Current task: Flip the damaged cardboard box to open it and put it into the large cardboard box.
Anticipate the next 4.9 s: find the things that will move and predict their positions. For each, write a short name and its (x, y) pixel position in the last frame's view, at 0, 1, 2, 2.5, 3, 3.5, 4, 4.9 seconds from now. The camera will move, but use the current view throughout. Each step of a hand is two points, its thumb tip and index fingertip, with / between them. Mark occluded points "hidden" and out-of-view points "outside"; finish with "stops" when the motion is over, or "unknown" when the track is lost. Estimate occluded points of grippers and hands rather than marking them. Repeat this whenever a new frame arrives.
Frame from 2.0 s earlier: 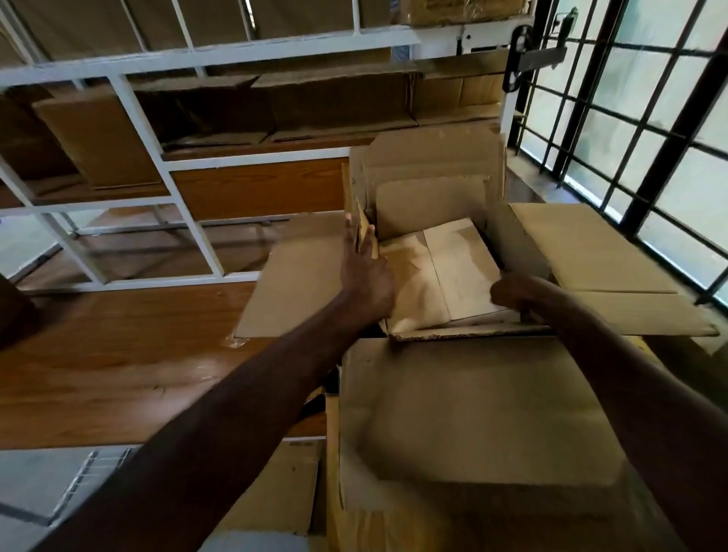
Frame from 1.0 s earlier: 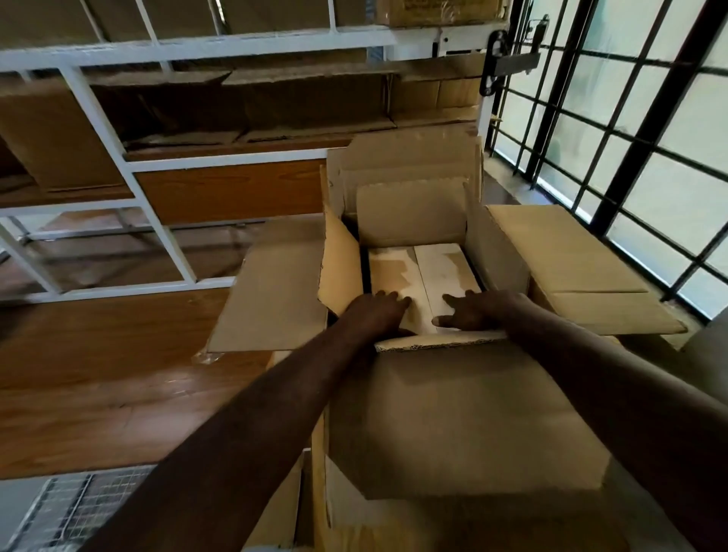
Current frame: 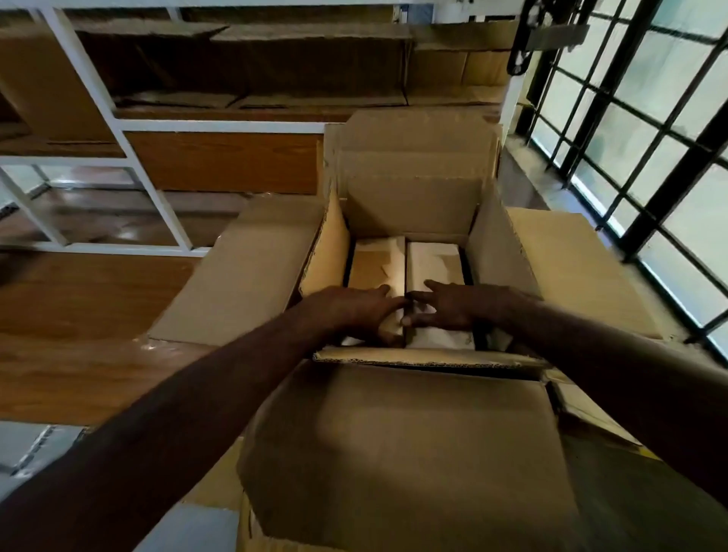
damaged plain cardboard box: (406, 290) (412, 285) (411, 290) (418, 296) (413, 283) (410, 272) (414, 266) (392, 263)
left hand: (399, 345)/(410, 299) (368, 294)/(381, 287) (392, 325)/(410, 265) (381, 267)/(390, 247) (394, 231)/(417, 181) (404, 235)/(421, 185) (410, 222)/(430, 179) (349, 212)/(350, 168)
right hand: (401, 318)/(406, 288) (498, 280)/(472, 257) (419, 348)/(425, 301) (414, 348)/(425, 301) (412, 345)/(418, 289) (415, 296)/(419, 305) (409, 281)/(412, 289) (394, 228)/(400, 202)

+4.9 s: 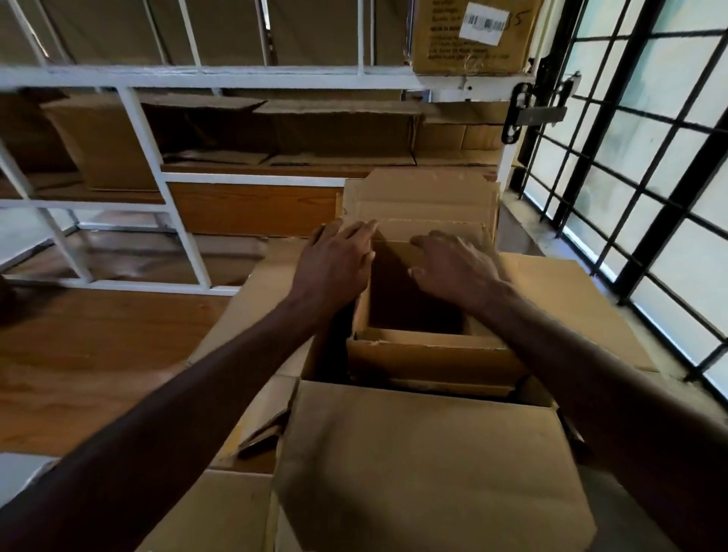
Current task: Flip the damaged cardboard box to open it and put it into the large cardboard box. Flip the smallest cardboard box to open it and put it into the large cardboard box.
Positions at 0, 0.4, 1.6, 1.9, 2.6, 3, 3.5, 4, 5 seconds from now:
small printed Aveeno cardboard box: hidden outside outside outside outside (12, 286) (110, 305) (136, 315) (120, 300)
left hand: (372, 252)/(373, 216) (175, 260)/(147, 208) outside outside outside outside (5, 301)/(18, 310) (29, 328)/(46, 325) (10, 319)/(21, 311)
right hand: (410, 266)/(415, 244) (220, 254)/(236, 201) outside outside outside outside (50, 309)/(79, 315) (77, 336)/(113, 338) (55, 327)/(86, 308)

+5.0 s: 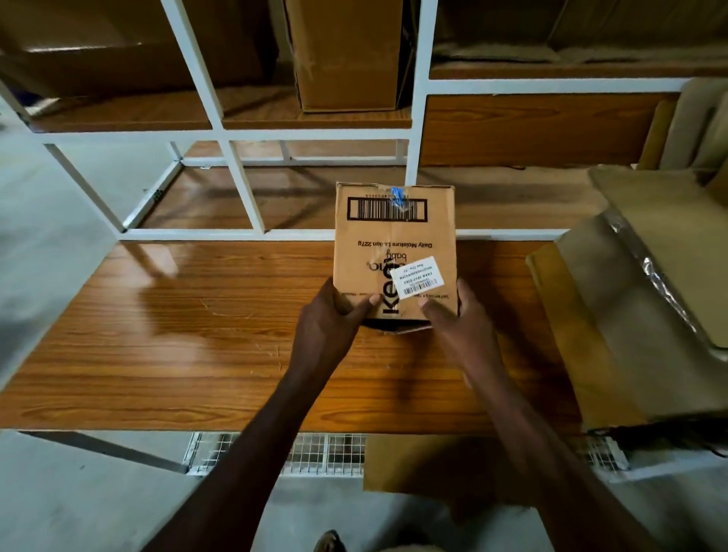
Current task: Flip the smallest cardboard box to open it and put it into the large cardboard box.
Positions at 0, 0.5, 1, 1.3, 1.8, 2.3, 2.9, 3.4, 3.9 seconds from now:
small printed Aveeno cardboard box: (396, 256) (387, 283) (393, 284) (393, 292) (386, 306) (390, 308) (418, 186) outside hidden
left hand: (373, 295)/(348, 282) (368, 316)/(336, 284) (370, 312)/(342, 287) (371, 280)/(350, 270) (363, 281)/(343, 247) (346, 321)/(339, 307) (349, 192)/(364, 193) (649, 200)/(575, 203) outside
right hand: (426, 301)/(444, 274) (409, 312)/(448, 271) (412, 308)/(444, 290) (429, 290)/(467, 254) (418, 292)/(432, 260) (427, 322)/(437, 315) (473, 169)/(469, 175) outside unknown

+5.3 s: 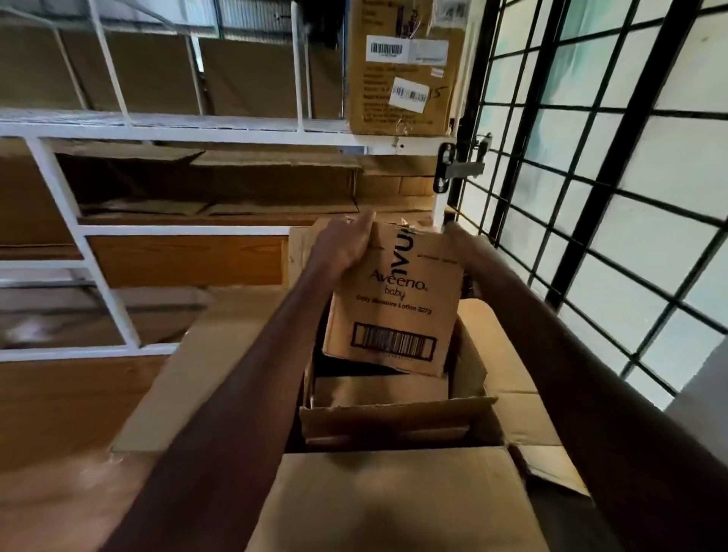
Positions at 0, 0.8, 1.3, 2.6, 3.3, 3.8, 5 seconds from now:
damaged plain cardboard box: (381, 387) (381, 387) (411, 390) (390, 411) stops
small printed Aveeno cardboard box: (395, 296) (385, 305) (386, 306) (402, 339) (372, 353) (371, 343) (370, 338)
left hand: (373, 205)/(360, 231) (338, 227)/(348, 241) (334, 230)/(339, 242) (358, 298)/(363, 297) (385, 395)/(368, 347) (356, 390)/(370, 354) (334, 356)/(345, 321)
right hand: (442, 220)/(437, 243) (391, 299)/(402, 267) (332, 384)/(325, 372) (423, 359)/(468, 328) (393, 377)/(386, 336) (374, 396)/(365, 341) (391, 354)/(403, 366)

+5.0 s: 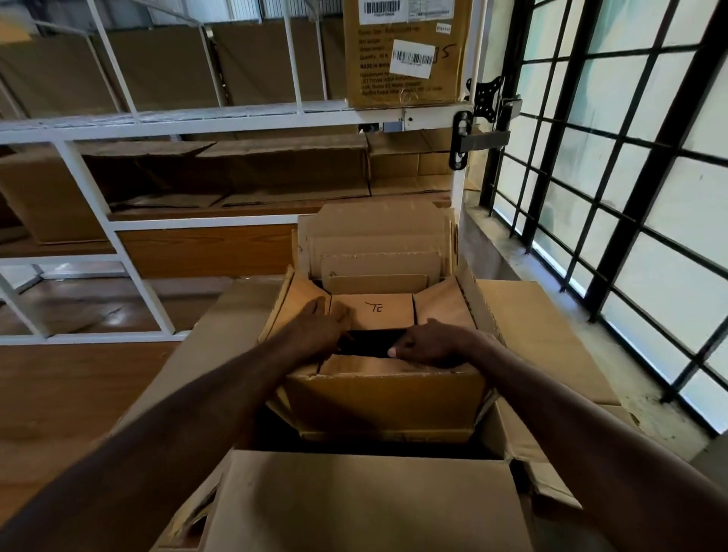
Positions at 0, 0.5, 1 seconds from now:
left hand: (337, 348)/(351, 312) (354, 299)/(370, 271) (365, 264)/(373, 256)
right hand: (391, 349)/(407, 361) (394, 354)/(383, 345) (407, 374)/(393, 363)

